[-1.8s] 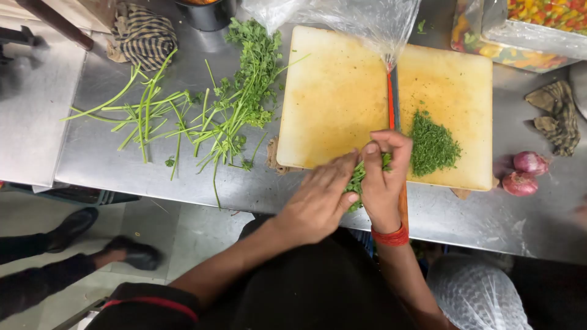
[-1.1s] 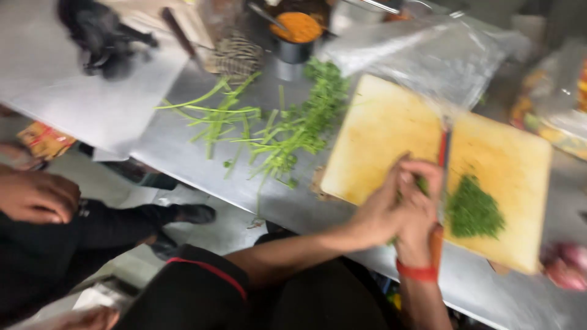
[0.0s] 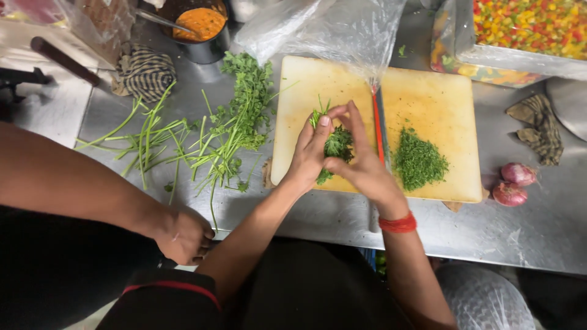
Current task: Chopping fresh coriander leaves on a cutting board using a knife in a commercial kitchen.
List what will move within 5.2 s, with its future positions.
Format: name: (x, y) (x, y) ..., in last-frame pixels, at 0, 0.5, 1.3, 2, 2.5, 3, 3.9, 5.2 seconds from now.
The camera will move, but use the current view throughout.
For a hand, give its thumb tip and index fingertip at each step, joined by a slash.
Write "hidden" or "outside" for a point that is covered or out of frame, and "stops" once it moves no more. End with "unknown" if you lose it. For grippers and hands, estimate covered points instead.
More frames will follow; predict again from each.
small bunch of coriander leaves: (333, 144) (335, 142) (342, 154) (347, 150) (350, 154) (349, 154) (352, 151) (343, 149)
left hand: (326, 118)/(344, 108) (322, 117)/(333, 129) (337, 151)/(336, 149) (331, 160)/(343, 156) (342, 162)/(338, 156) (343, 157)/(342, 155) (344, 160)/(350, 160) (334, 159)/(339, 158)
right hand: (326, 158)/(348, 106) (333, 157)/(338, 126) (340, 162)/(341, 137) (370, 150)/(369, 131) (366, 143)/(354, 124) (358, 165)/(357, 148) (371, 155)/(366, 152) (353, 160)/(355, 156)

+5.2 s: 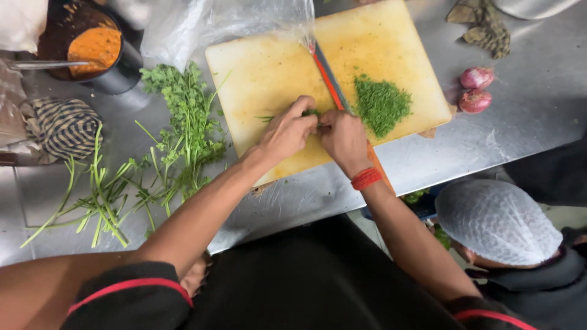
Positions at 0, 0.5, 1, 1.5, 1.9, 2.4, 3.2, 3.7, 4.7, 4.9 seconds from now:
long red-bladed knife with wooden handle: (347, 112) (347, 112) (347, 112) (363, 157) (360, 139) (339, 147) (337, 138) (346, 153) (341, 140) (343, 148)
small bunch of coriander leaves: (310, 119) (274, 186) (312, 131) (305, 129) (314, 138) (318, 141) (321, 138) stops
left hand: (305, 133)/(310, 129) (267, 204)/(279, 190) (312, 143)/(317, 136) (309, 138)/(311, 130) (320, 145)/(322, 138) (317, 150)/(325, 141) stops
right hand: (324, 125)/(323, 121) (288, 195)/(288, 181) (363, 159)/(375, 151) (365, 187)/(357, 181) (357, 178)/(357, 180) (337, 182)/(353, 182) (332, 174)/(344, 174) (340, 184)/(353, 184) (334, 175)/(345, 173) (336, 176)/(349, 170)

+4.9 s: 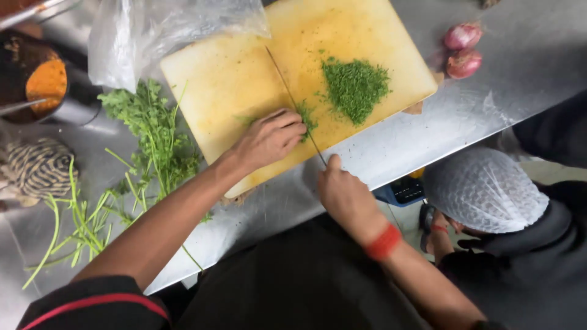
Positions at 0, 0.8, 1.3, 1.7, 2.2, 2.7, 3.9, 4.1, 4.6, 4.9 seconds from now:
long red-bladed knife with wooden handle: (308, 133) (304, 122) (309, 131) (301, 124) (308, 132) (307, 135) (303, 121) stops
right hand: (321, 164)/(335, 156) (314, 156)/(328, 154) (320, 168)/(336, 166) (314, 163)/(329, 161) (319, 173)/(335, 172) (318, 169)/(332, 166) (316, 168)/(330, 167) (313, 163)/(329, 159) (312, 161)/(327, 159) (315, 165)/(330, 164)

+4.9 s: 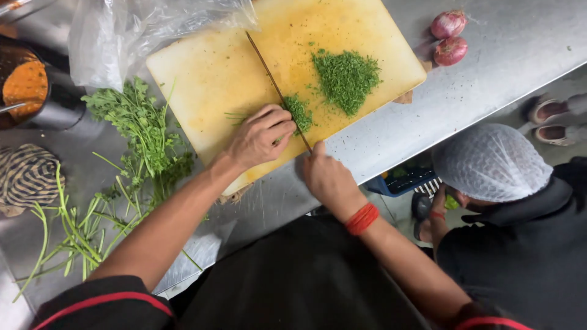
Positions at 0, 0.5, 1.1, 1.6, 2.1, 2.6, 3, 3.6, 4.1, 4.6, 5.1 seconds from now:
long red-bladed knife with wooden handle: (293, 119) (291, 119) (293, 118) (293, 116) (290, 118) (292, 119) (291, 123) (292, 118) (291, 116) (343, 97) (304, 51)
right hand: (310, 162)/(324, 161) (306, 161)/(321, 159) (303, 158)/(317, 155) (312, 163)/(323, 163) (309, 163)/(323, 156) (306, 163)/(320, 161) (305, 158)/(318, 155) (308, 164)/(323, 159) (306, 161)/(321, 159) (343, 132)/(352, 136) (298, 109)/(307, 98)

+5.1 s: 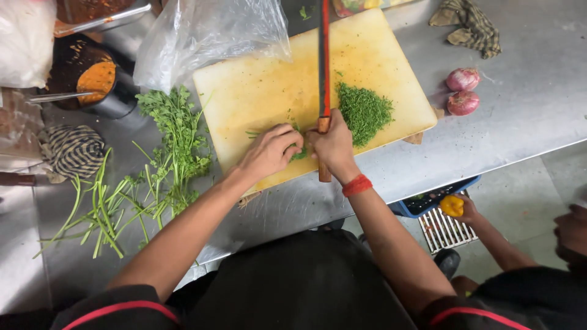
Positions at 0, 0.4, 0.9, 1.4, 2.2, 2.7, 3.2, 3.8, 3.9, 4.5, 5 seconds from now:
long red-bladed knife with wooden handle: (325, 81) (288, 72) (320, 102) (318, 101) (320, 101) (336, 93) (315, 85) (326, 87) (325, 89) (316, 136) (318, 139)
small bunch of coriander leaves: (296, 147) (296, 146) (295, 148) (291, 152) (296, 141) (308, 148) (311, 147) (309, 145) (310, 146) (311, 151) (311, 151)
left hand: (297, 150)/(297, 145) (296, 146)/(296, 142) (296, 147)/(296, 140) (298, 148)/(299, 144) (296, 153)/(298, 149) (309, 152)/(312, 146) (302, 149)/(308, 149) (304, 148)/(309, 147) (304, 148)/(310, 144) (307, 155)/(315, 147) (306, 154)/(315, 147)
right hand: (310, 133)/(320, 124) (301, 127)/(309, 117) (310, 153)/(320, 143) (303, 154)/(314, 144) (313, 150)/(321, 144) (325, 141)/(330, 133) (315, 134)/(320, 123) (322, 140)/(326, 132) (321, 141)/(327, 133) (323, 176)/(336, 175) (327, 184)/(341, 185)

